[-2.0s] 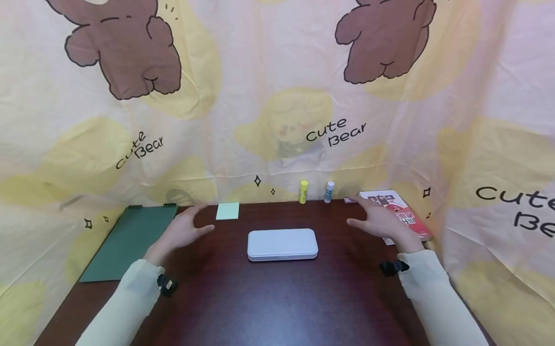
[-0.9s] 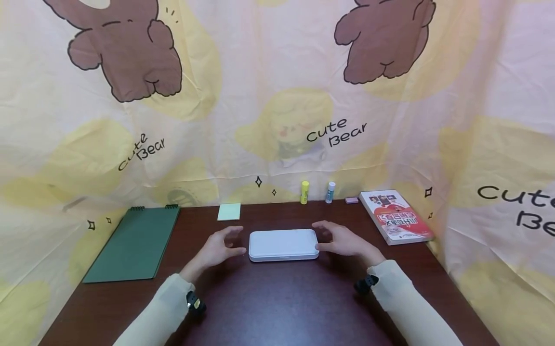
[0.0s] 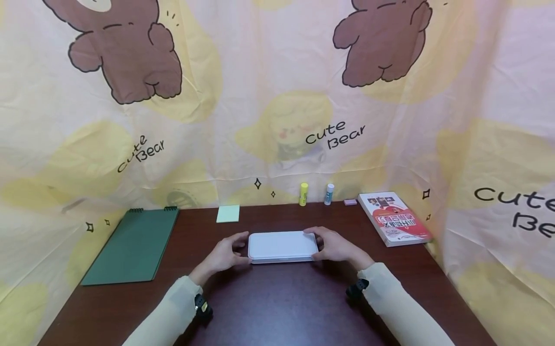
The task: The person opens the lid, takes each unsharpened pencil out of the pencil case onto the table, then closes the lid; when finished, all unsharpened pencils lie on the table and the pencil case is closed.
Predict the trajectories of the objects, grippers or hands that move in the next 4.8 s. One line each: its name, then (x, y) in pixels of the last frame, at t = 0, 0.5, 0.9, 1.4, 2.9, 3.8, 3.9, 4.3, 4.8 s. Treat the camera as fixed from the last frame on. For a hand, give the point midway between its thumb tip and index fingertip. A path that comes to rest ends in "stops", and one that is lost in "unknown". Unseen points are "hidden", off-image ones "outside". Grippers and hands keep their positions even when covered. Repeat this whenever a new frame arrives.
right hand: (312, 245) (309, 247) (309, 248) (310, 247) (312, 225) stops

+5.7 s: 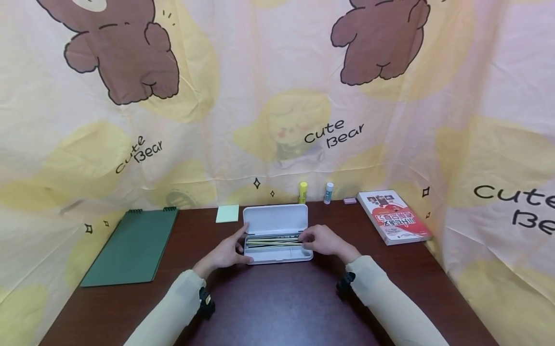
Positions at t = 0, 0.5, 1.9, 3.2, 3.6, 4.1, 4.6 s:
yellow pencil: (275, 242) (274, 248) (273, 244) (315, 230) (329, 229) (334, 233) (335, 233)
right hand: (305, 244) (303, 247) (303, 246) (342, 230) (356, 230) stops

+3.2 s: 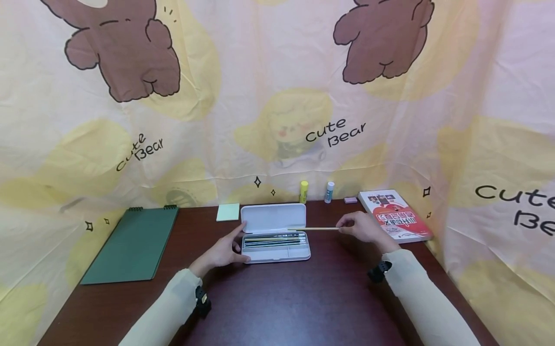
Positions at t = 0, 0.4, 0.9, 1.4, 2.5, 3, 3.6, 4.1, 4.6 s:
yellow pencil: (316, 229) (330, 228) (335, 232) stops
right hand: (343, 229) (357, 229) (361, 232) (359, 231) (329, 229) (310, 238) (302, 240) (301, 244) (302, 246)

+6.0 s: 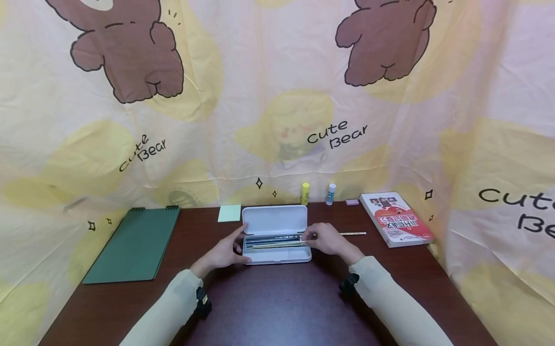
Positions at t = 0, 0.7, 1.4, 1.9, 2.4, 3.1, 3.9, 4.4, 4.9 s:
yellow pencil: (284, 242) (314, 231) (335, 236) (338, 238) stops
right hand: (309, 242) (340, 232) (364, 236) (365, 240) (359, 236) (332, 235) (308, 243) (303, 245) (302, 246)

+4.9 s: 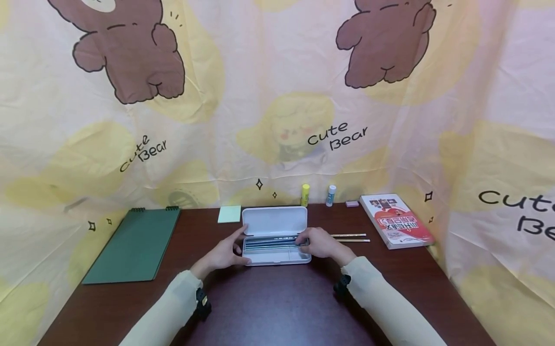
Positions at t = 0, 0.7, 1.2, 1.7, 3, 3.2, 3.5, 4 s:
dark pencil with white eraser: (275, 242) (275, 244) (275, 247) (274, 246) (289, 242) (302, 240) (318, 238) (334, 238)
right hand: (302, 247) (301, 245) (302, 248) (302, 249) (317, 241) (328, 239) (344, 238) (362, 241)

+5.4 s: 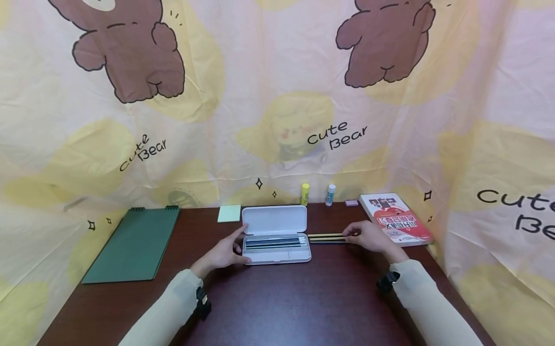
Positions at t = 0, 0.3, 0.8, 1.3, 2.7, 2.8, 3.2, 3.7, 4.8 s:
right hand: (350, 237) (337, 238) (316, 240) (306, 243) (302, 248) (302, 249) (301, 246) (302, 246) (306, 244)

